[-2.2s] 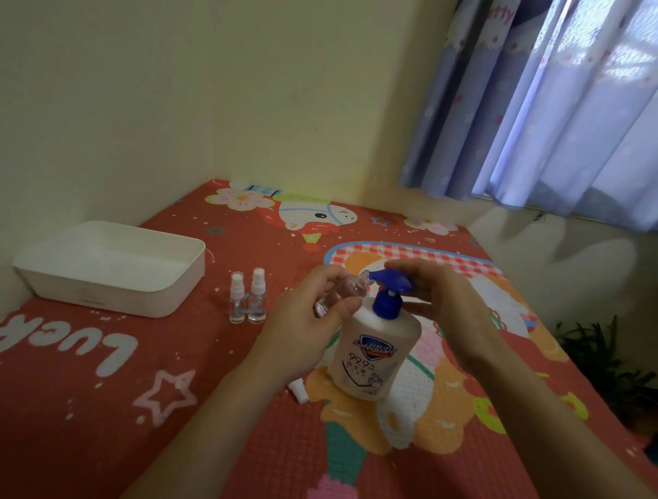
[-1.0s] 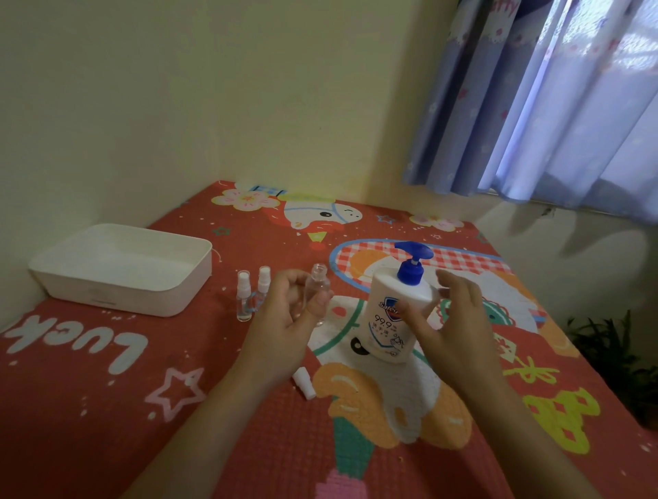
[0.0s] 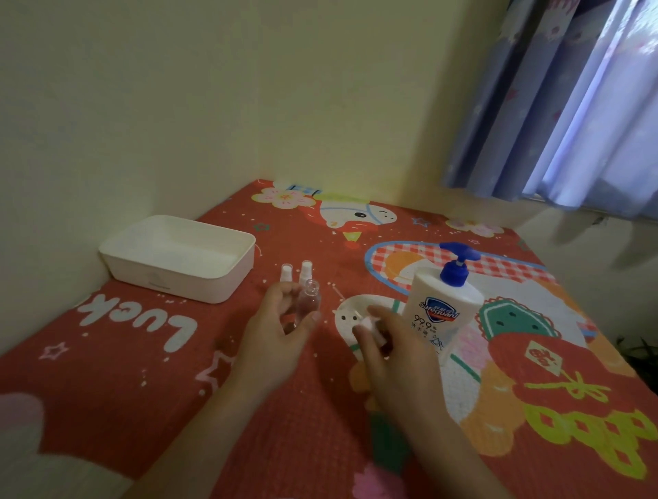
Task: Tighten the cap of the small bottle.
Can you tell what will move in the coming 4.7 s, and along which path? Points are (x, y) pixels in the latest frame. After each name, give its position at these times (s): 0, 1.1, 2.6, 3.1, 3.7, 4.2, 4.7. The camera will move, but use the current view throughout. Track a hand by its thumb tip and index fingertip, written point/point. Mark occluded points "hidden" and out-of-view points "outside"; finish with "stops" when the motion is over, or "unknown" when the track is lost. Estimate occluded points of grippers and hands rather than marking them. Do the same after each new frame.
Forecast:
small clear spray bottle: (307, 305) (310, 321) (307, 321) (314, 318) (325, 294) stops
white spray cap: (369, 329) (327, 294) (322, 298) (328, 292) (338, 269) (330, 275) (331, 277)
left hand: (320, 312)/(309, 288) (325, 321)/(325, 298) (322, 323)/(322, 299) (332, 322)/(325, 300) (326, 301)/(315, 284) (297, 298)/(304, 314) (300, 299)/(308, 319)
right hand: (357, 326)/(361, 310) (328, 292)/(316, 289) (315, 306)/(310, 295) (320, 300)/(329, 304) (329, 269)/(347, 283) (325, 275)/(338, 287) (342, 281)/(340, 274)

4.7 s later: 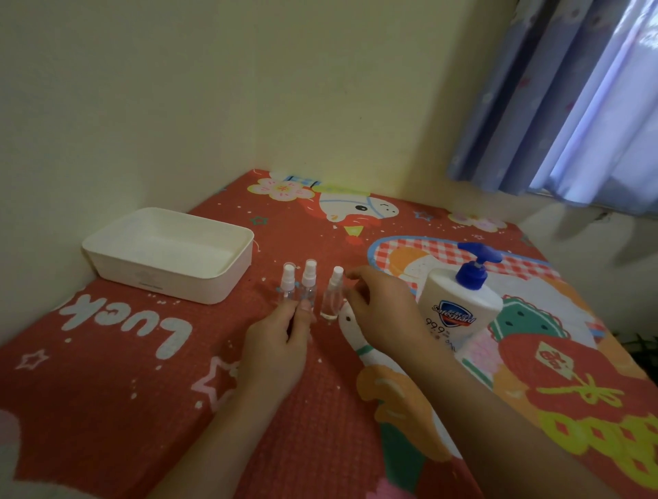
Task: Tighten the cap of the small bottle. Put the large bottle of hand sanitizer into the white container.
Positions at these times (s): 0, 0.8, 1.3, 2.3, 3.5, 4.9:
large white sanitizer bottle with blue pump: (454, 312) (454, 312) (455, 319) (194, 232) (137, 208) (141, 216)
left hand: (305, 302)/(314, 324) (336, 315)/(336, 350) (372, 318)/(371, 315) (209, 207)/(170, 169) (155, 193)/(116, 176) (153, 200)/(104, 183)
right hand: (350, 282)/(347, 274) (435, 345)/(480, 328) (424, 348)/(453, 321) (241, 360)/(252, 310) (186, 346)/(184, 307) (196, 325)/(195, 299)

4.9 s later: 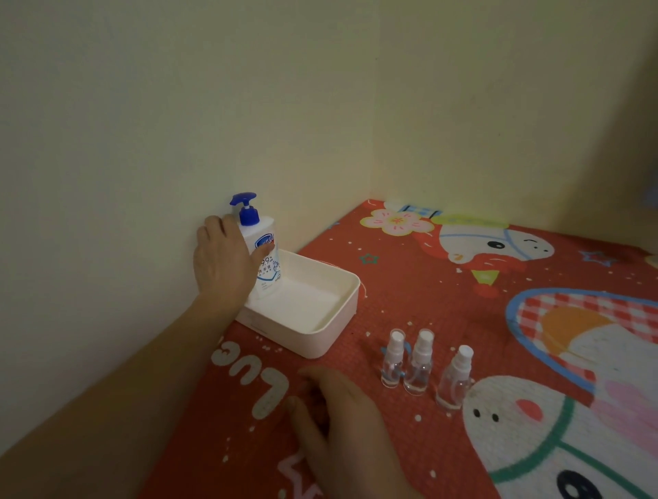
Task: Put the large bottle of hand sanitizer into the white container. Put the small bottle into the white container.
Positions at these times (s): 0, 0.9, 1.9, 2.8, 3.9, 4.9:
large white sanitizer bottle with blue pump: (258, 257) (246, 250) stops
small clear spray bottle: (453, 384) (453, 384) (369, 261) (302, 274) (298, 280) hidden
white spray cap: (463, 358) hidden (386, 226) (307, 252) hidden hidden
small clear spray bottle with white top: (418, 362) (418, 368) (331, 245) (285, 276) (284, 277) hidden
left hand: (268, 244)/(230, 229) (430, 340)/(427, 324) (332, 221)/(328, 204) (286, 247)/(289, 241) (282, 245)/(285, 245) (291, 251)/(286, 270)
right hand: (284, 404)/(287, 367) (441, 333)/(454, 305) (381, 221)/(377, 214) (309, 254)/(311, 259) (296, 257)/(303, 250) (364, 336)/(368, 311)

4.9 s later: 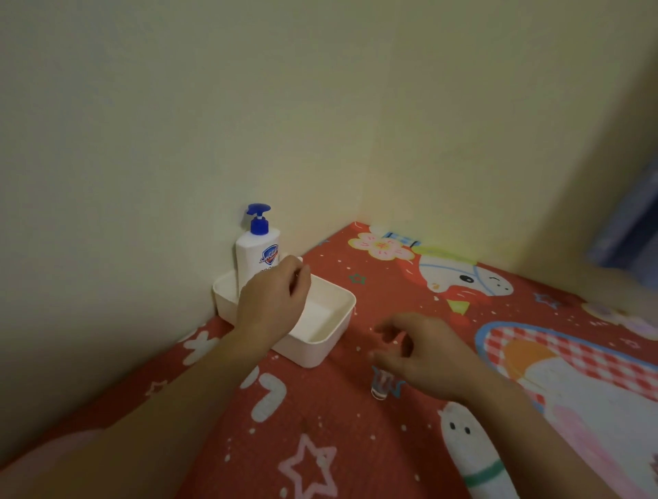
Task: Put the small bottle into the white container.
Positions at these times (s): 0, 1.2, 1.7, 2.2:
small clear spray bottle with white top: (382, 377) (323, 286) (311, 290) (308, 290)
left hand: (305, 265)/(299, 282) (255, 334)/(249, 359) (244, 328)/(244, 353) (244, 329)/(243, 354)
right hand: (369, 349)/(371, 328) (326, 262)/(324, 255) (310, 272)/(309, 264) (310, 274)/(307, 268)

